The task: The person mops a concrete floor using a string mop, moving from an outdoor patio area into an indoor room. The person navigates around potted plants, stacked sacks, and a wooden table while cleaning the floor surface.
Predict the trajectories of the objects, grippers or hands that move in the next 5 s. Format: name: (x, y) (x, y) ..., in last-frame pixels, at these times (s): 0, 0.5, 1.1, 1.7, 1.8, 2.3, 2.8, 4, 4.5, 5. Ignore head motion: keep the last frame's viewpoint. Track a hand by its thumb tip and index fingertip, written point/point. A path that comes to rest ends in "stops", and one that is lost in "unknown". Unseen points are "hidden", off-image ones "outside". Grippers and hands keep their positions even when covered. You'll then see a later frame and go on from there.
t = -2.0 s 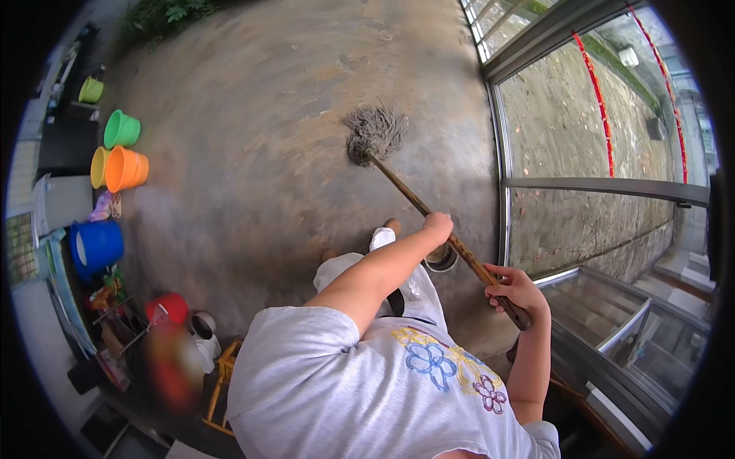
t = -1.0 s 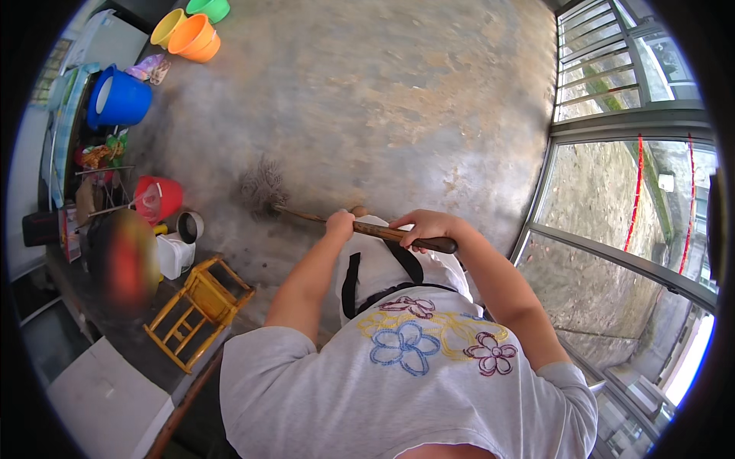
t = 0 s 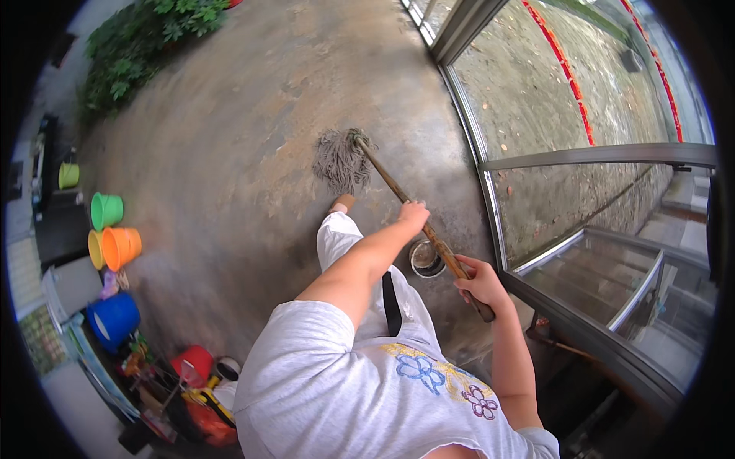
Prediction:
string mop with wooden handle: (390, 184) (365, 98) (410, 151) (386, 194) (385, 178) (358, 36) (307, 11) (245, 89) (248, 4) outside
left hand: (421, 219)/(421, 219) (371, 142)/(372, 142) (390, 195)/(389, 193) (330, 229)/(338, 233) (327, 224)/(334, 228) (338, 84)/(342, 86) (301, 50)/(302, 52) (210, 132)/(213, 135) (231, 42)/(234, 43) (218, 30)/(223, 29)
right hand: (458, 285)/(455, 258) (392, 181)/(396, 164) (361, 238)/(376, 234) (266, 242)/(280, 250) (259, 235)/(277, 239) (287, 67)/(301, 71) (263, 47)/(265, 49) (134, 121)/(141, 128) (171, 38)/(174, 41) (178, 26)/(191, 20)

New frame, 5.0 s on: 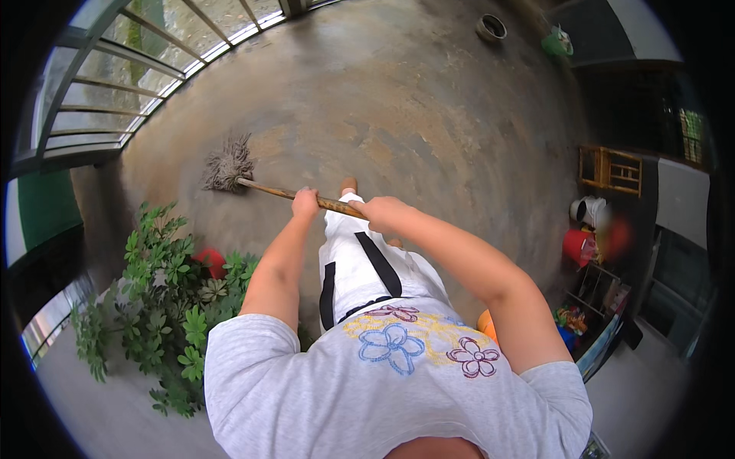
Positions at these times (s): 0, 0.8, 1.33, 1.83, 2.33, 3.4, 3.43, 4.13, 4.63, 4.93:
string mop with wooden handle: (278, 192) (449, 238) (399, 255) (280, 281) (343, 311) (432, 377) (432, 376) (405, 353) (415, 401) (419, 418)
left hand: (319, 206)/(316, 197) (447, 271)/(448, 268) (416, 285)/(416, 282) (310, 288)/(308, 278) (352, 307)/(355, 303) (399, 376)/(399, 377) (399, 374)/(400, 375) (389, 346)/(391, 344) (395, 392)/(395, 390) (395, 415)/(394, 414)
right hand: (377, 221)/(356, 209) (475, 347)/(476, 319) (452, 366)/(448, 338) (355, 346)/(336, 324) (387, 376)/(380, 357) (383, 434)/(398, 421) (384, 433)/(399, 420) (394, 411)/(401, 397) (393, 445)/(401, 436) (387, 458)/(397, 451)

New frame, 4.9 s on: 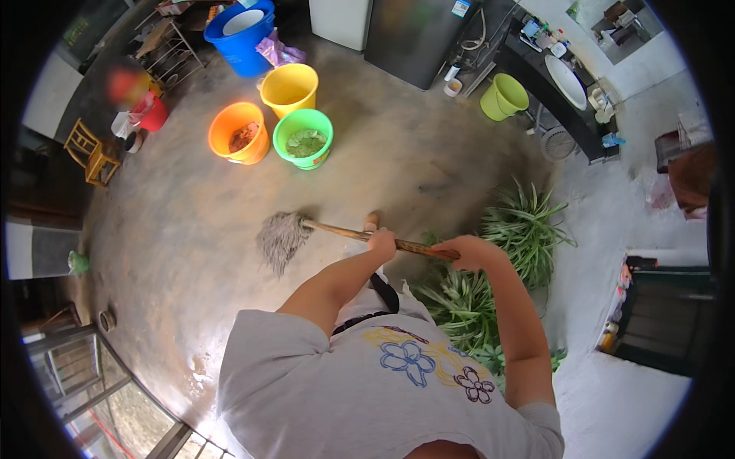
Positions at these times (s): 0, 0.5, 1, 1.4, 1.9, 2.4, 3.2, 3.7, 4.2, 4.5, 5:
string mop with wooden handle: (345, 233) (405, 147) (417, 118) (402, 81) (372, 38) (399, 47) (513, 127) (544, 153) (542, 159) (509, 164) (417, 186)
left hand: (390, 244)/(392, 243) (434, 191)/(437, 188) (446, 156)/(447, 156) (426, 116)/(426, 117) (380, 64)/(381, 64) (409, 81)/(409, 83) (495, 162)/(494, 165) (516, 169)/(513, 168) (511, 161)/(510, 161) (469, 161)/(468, 161) (381, 152)/(378, 153)
right hand: (458, 266)/(433, 249) (492, 210)/(478, 186) (505, 165)/(492, 149) (473, 122)/(464, 109) (410, 61)/(406, 57) (449, 71)/(442, 67) (539, 163)/(537, 157) (532, 152)/(539, 159) (522, 137)/(527, 149) (473, 123)/(479, 140) (401, 78)/(392, 101)

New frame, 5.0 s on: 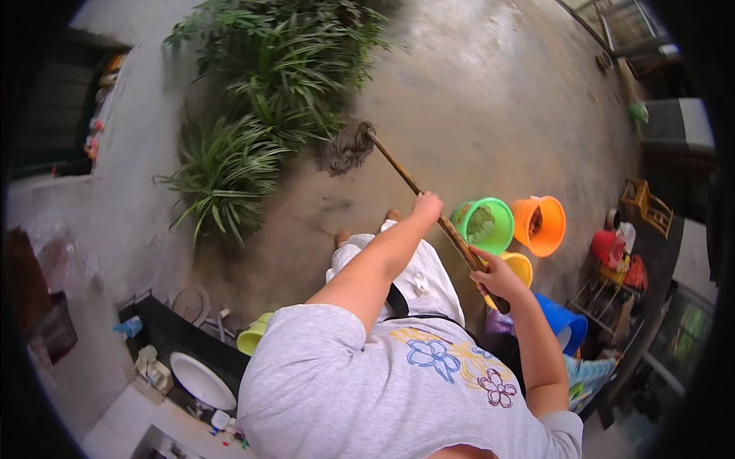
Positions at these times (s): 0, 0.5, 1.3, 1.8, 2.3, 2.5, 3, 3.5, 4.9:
string mop with wooden handle: (400, 170) (355, 194) (283, 273) (350, 198) (445, 92) (465, 62) (479, 37) (492, 60) outside
left hand: (432, 210)/(434, 210) (394, 217)/(397, 216) (324, 259)/(318, 254) (381, 191)/(381, 190) (469, 118)/(469, 121) (486, 97)/(488, 99) (496, 69)/(494, 70) (497, 81)/(496, 82) outside
right hand: (474, 277)/(471, 247) (436, 301)/(423, 263) (356, 263)/(332, 261) (448, 188)/(424, 186) (548, 136)/(526, 120) (560, 118)/(541, 99) (581, 65)/(556, 52) (562, 45)/(543, 44) outside

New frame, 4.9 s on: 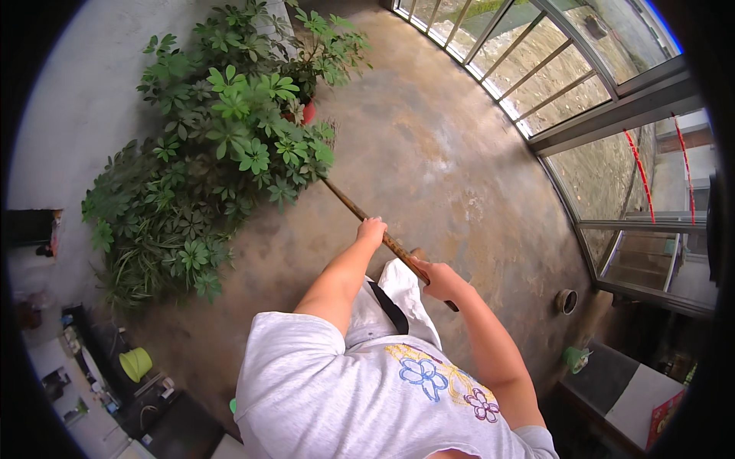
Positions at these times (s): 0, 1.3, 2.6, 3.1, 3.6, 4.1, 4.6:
string mop with wooden handle: (348, 203) (413, 118) (432, 106) (428, 50) outside outside (397, 1)
left hand: (380, 232)/(381, 233) (443, 143)/(444, 145) (445, 126)/(446, 127) (446, 73)/(447, 75) (436, 25)/(433, 26) (437, 23)/(438, 23) (417, 28)/(414, 25)
right hand: (428, 288)/(413, 258) (521, 132)/(496, 122) (515, 89)/(492, 89) (510, 31)/(489, 31) (482, 6)/(468, 2) (478, 2)/(466, 1) outside

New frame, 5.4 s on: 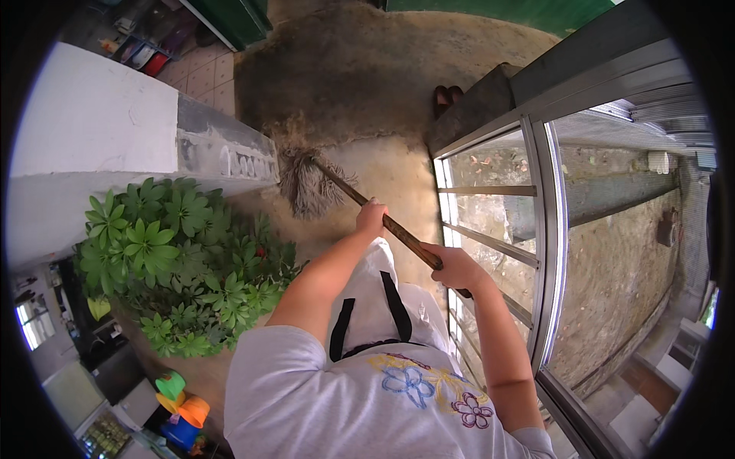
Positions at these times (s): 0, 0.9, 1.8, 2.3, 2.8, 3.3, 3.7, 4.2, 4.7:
string mop with wooden handle: (347, 188) (418, 264) (376, 131) (357, 111) (377, 263) (385, 296) (390, 235) (396, 144) (375, 160)
left hand: (383, 216)/(383, 216) (414, 307)/(415, 304) (369, 187)/(377, 184) (366, 159)/(371, 155) (353, 350)/(372, 353) (364, 263)/(377, 270) (373, 154)/(381, 146) (342, 48)/(354, 44) (341, 56)/(352, 60)
right hand: (439, 273)/(424, 244) (430, 394)/(438, 369) (360, 243)/(376, 214) (352, 182)/(361, 172) (374, 266)/(385, 264) (375, 265)/(379, 265) (377, 202)/(381, 201) (368, 102)/(366, 101) (359, 117)/(359, 118)

